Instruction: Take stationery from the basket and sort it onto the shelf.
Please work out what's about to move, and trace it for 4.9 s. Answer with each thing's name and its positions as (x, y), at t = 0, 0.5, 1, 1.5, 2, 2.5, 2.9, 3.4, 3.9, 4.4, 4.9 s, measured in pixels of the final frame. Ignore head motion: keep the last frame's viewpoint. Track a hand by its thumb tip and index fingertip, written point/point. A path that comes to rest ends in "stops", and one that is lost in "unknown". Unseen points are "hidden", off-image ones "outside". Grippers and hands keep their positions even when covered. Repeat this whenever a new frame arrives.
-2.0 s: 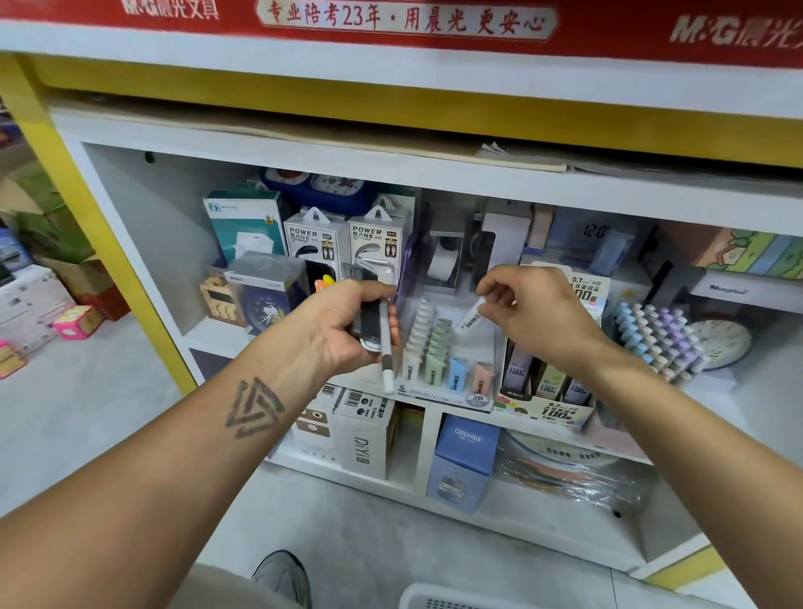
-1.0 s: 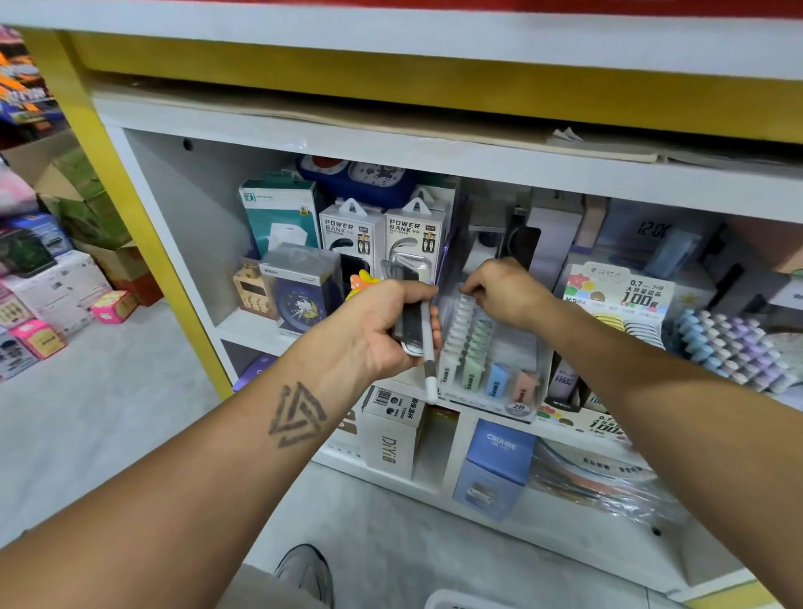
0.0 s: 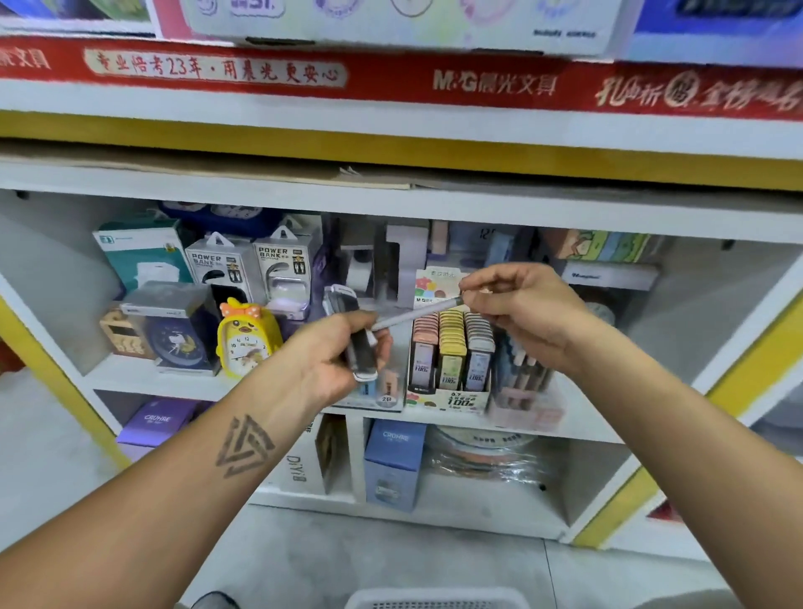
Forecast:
white mechanical pencil: (415, 313) (578, 338) (578, 366) (559, 373) hidden hidden hidden hidden hidden hidden hidden
white eraser: hidden hidden hidden hidden (507, 350) (479, 333) (430, 321) (378, 317) (367, 306) (387, 347) (391, 362)
pencil lead case: (358, 342) (455, 358) (480, 366) (479, 369) (481, 366) (431, 356) (386, 337) (299, 332) (282, 332) (295, 332) (312, 334)
blue eraser: hidden hidden hidden hidden hidden hidden hidden hidden (247, 292) (263, 290) (284, 293)
left hand: (386, 321)/(390, 326) (489, 354)/(485, 353) (514, 364)/(507, 361) (512, 364)/(506, 359) (516, 361)/(520, 358) (473, 357)/(471, 350) (415, 333)/(421, 335) (324, 300)/(319, 309) (289, 294)/(309, 310) (302, 296)/(320, 310) (321, 305)/(335, 316)
right hand: (472, 305)/(466, 288) (601, 287)/(602, 278) (585, 343)/(591, 338) (567, 359)/(570, 358) (552, 324)/(539, 312) (501, 333)/(495, 313) (448, 327)/(439, 302) (401, 310)/(388, 297) (380, 292)/(373, 283) (405, 333)/(387, 333) (393, 359)/(386, 362)

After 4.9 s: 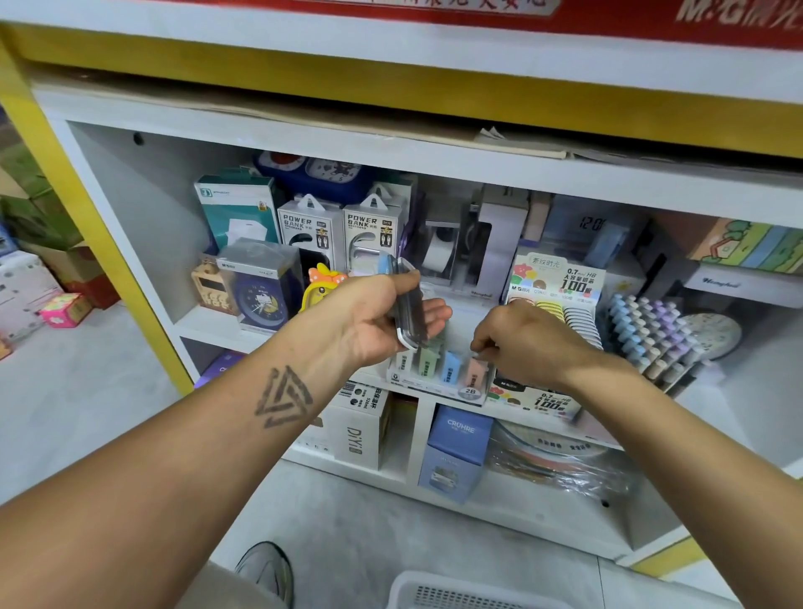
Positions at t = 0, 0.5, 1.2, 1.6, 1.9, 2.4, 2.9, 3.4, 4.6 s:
pencil lead case: (413, 311) (469, 313) (599, 326) (597, 364) (595, 372) (601, 381) hidden hidden hidden
pencil lead case: (401, 320) (442, 320) (505, 336) (542, 335) (541, 325) (559, 292) (605, 363) (588, 375) hidden
blue eraser: (385, 265) (430, 267) (502, 286) (523, 312) (515, 288) (528, 294) (541, 299) (526, 307) (453, 305)
white eraser: hidden hidden hidden hidden hidden (516, 305) (525, 325) (505, 301) (411, 272)
left hand: (423, 282)/(433, 295) (478, 301)/(487, 308) (537, 310)/(541, 326) (559, 299)/(572, 320) (548, 291)/(561, 308) (538, 276)/(560, 296) (556, 302)/(572, 320) (533, 307)/(539, 312) (426, 291)/(420, 303)
right hand: (485, 349)/(476, 351) (492, 287)/(487, 283) (618, 295)/(624, 299) (595, 339)/(606, 330) (587, 339)/(580, 311) (586, 316)/(582, 292) (609, 340)/(606, 339) (552, 294)/(555, 264) (466, 289)/(455, 277)

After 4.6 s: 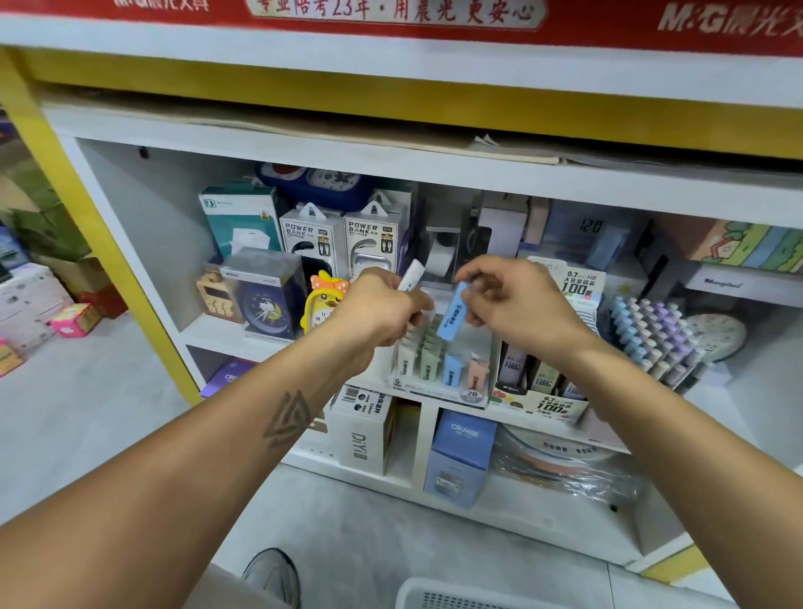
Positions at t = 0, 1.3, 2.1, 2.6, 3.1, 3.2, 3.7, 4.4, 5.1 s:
white eraser: (410, 278) (435, 322) (459, 322) (430, 285) (468, 326) (480, 340) (478, 352) hidden hidden
left hand: (426, 297)/(420, 308) (423, 328)/(427, 326) (435, 309)/(440, 299) (414, 344)/(423, 307) (433, 336)/(448, 319) (442, 339)/(460, 329) (441, 355)/(455, 351) (477, 520)/(494, 518) outside
right hand: (465, 294)/(455, 282) (443, 313)/(438, 314) (458, 306)/(455, 285) (438, 264)/(439, 261) (474, 307)/(467, 307) (483, 323)/(478, 323) (487, 342)/(480, 344) (541, 561)/(517, 568) outside

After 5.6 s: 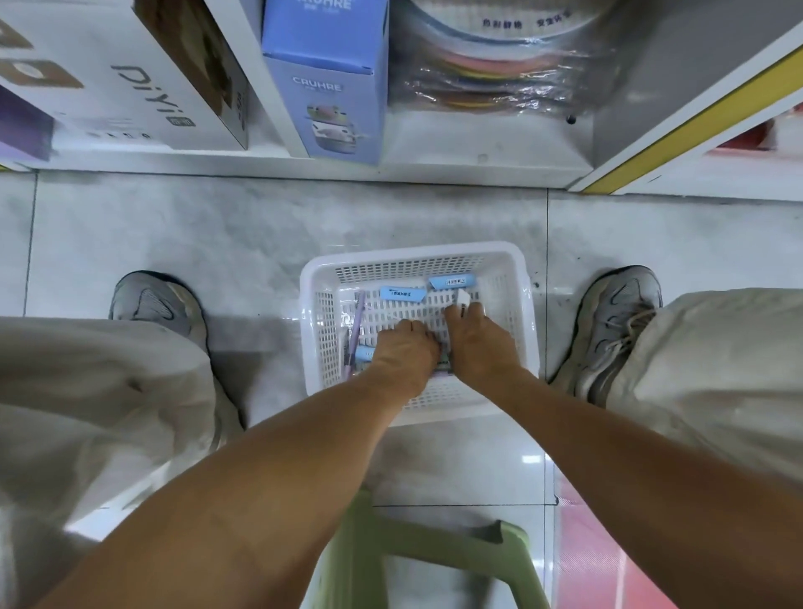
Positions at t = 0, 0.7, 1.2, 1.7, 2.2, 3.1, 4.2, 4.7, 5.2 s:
white eraser: hidden hidden (431, 354) (500, 327) hidden hidden hidden hidden hidden
white eraser: (463, 300) (462, 307) (436, 324) (468, 230) outside hidden hidden hidden outside
purple mechanical pencil: hidden (392, 291) (390, 306) (441, 223) hidden hidden hidden hidden hidden
purple mechanical pencil: (355, 331) hidden hidden (418, 294) hidden hidden hidden hidden hidden
blue eraser: hidden hidden (384, 303) (423, 219) hidden hidden hidden hidden hidden
bunch of green and blue erasers: hidden hidden (373, 371) (365, 321) hidden hidden hidden hidden hidden
blue eraser: (401, 294) (401, 294) (403, 316) (403, 363) (404, 559) hidden hidden hidden hidden
left hand: (410, 367)/(422, 338) (379, 315)/(375, 303) (389, 326)/(378, 326) (457, 269)/(440, 280) unknown
right hand: (459, 346)/(455, 315) (466, 310)/(476, 296) (436, 336)/(443, 337) (471, 260)/(468, 237) unknown

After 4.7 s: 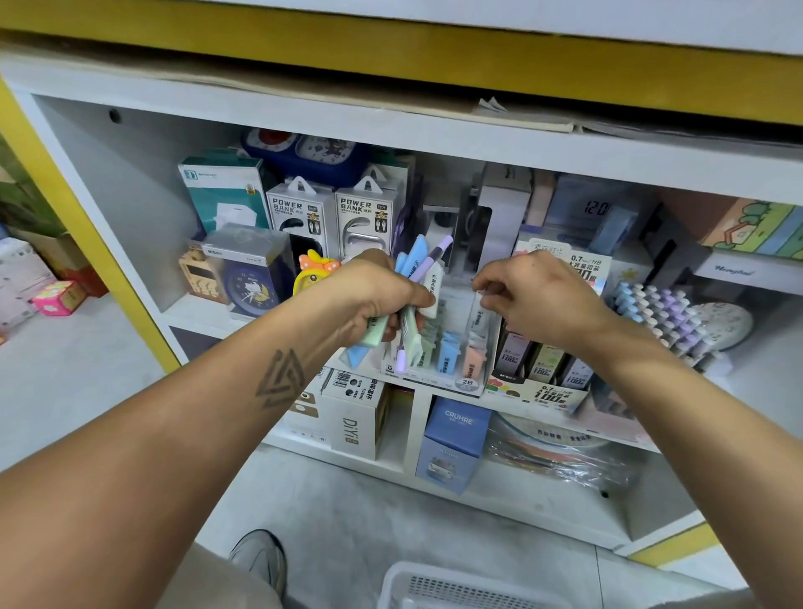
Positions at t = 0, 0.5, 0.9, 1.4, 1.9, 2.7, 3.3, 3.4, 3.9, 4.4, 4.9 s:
white eraser: (481, 320) (478, 334) (477, 339) hidden hidden hidden hidden hidden hidden hidden hidden
white eraser: (430, 289) (429, 293) (433, 293) (470, 301) (479, 289) hidden hidden hidden hidden hidden hidden
green eraser: (410, 335) (408, 340) (411, 342) (426, 346) (416, 335) (422, 332) (452, 310) (448, 312) (459, 284) (438, 290) (436, 300)
purple mechanical pencil: (428, 262) (426, 267) (429, 269) (456, 271) (433, 261) (425, 252) (395, 239) (394, 238) (398, 247) (397, 252) (407, 260)
purple mechanical pencil: (401, 343) (398, 348) (401, 348) (434, 329) (411, 345) (413, 341) (398, 315) (396, 315) (394, 321) (392, 325) (396, 330)
blue eraser: (414, 256) (413, 260) (417, 261) (444, 264) (420, 255) (413, 250) (381, 234) (380, 235) (384, 243) (384, 249) (393, 256)
bunch of green and blue erasers: (369, 337) (365, 340) (370, 340) (384, 347) (376, 338) (379, 336) (366, 324) (364, 324) (363, 329) (360, 334) (363, 340)
left hand: (427, 304)/(417, 301) (424, 307)/(413, 304) (428, 308)/(418, 303) (455, 311)/(447, 310) (435, 304)/(424, 302) (427, 297)/(417, 297) (402, 277)/(397, 277) (399, 279)/(394, 279) (401, 290)/(396, 287) (398, 297)/(393, 296) (408, 300)/(404, 301)
right hand: (484, 295)/(475, 289) (483, 309)/(476, 309) (490, 319)/(473, 320) (479, 277)/(479, 271) (489, 273)/(483, 273) (466, 299)/(461, 306) (466, 317)/(462, 307) (469, 311)/(468, 300) (473, 280)/(463, 259) (459, 282)/(448, 276) (455, 299)/(440, 303)

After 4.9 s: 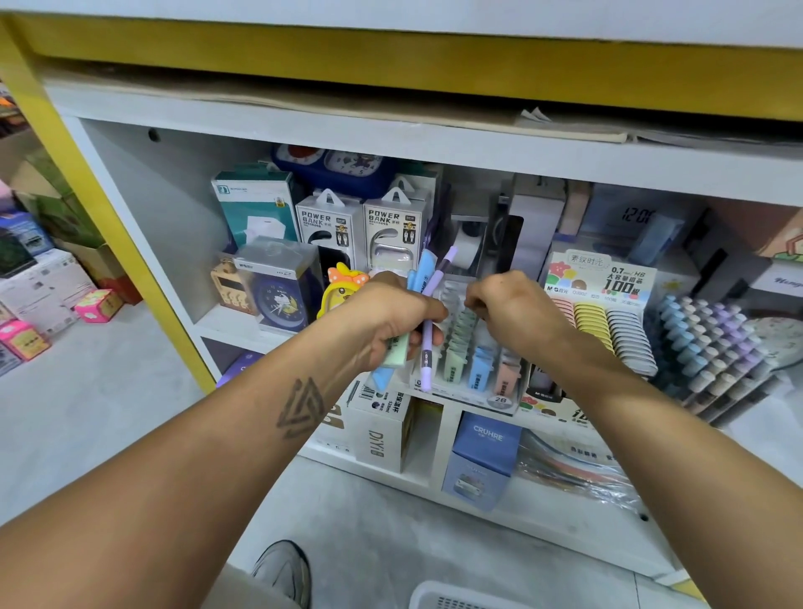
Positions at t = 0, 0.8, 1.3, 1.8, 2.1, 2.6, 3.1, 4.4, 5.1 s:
purple mechanical pencil: (438, 274) (549, 282) (779, 366) (772, 407) (770, 417) hidden hidden hidden hidden
purple mechanical pencil: (427, 345) (469, 356) (629, 377) (675, 400) (681, 399) (727, 348) outside hidden hidden
blue eraser: (424, 270) (478, 289) (637, 304) (680, 331) (684, 324) (679, 300) (641, 308) (681, 356) (555, 305)
bunch of green and blue erasers: (393, 355) (425, 364) (569, 394) (614, 418) (621, 418) (650, 411) (617, 413) (597, 444) (448, 359)
left hand: (439, 315)/(435, 316) (494, 344)/(483, 339) (671, 361)/(651, 362) (712, 380)/(697, 384) (717, 365)/(709, 383) (742, 336)/(726, 339) (697, 341)/(697, 366) (717, 415)/(703, 414) (494, 313)/(500, 320)
right hand: (487, 313)/(472, 317) (606, 245)/(599, 240) outside (799, 377)/outside (795, 389)/(797, 397) (734, 405)/(745, 383) outside (699, 343)/(692, 317) (584, 292)/(582, 283)

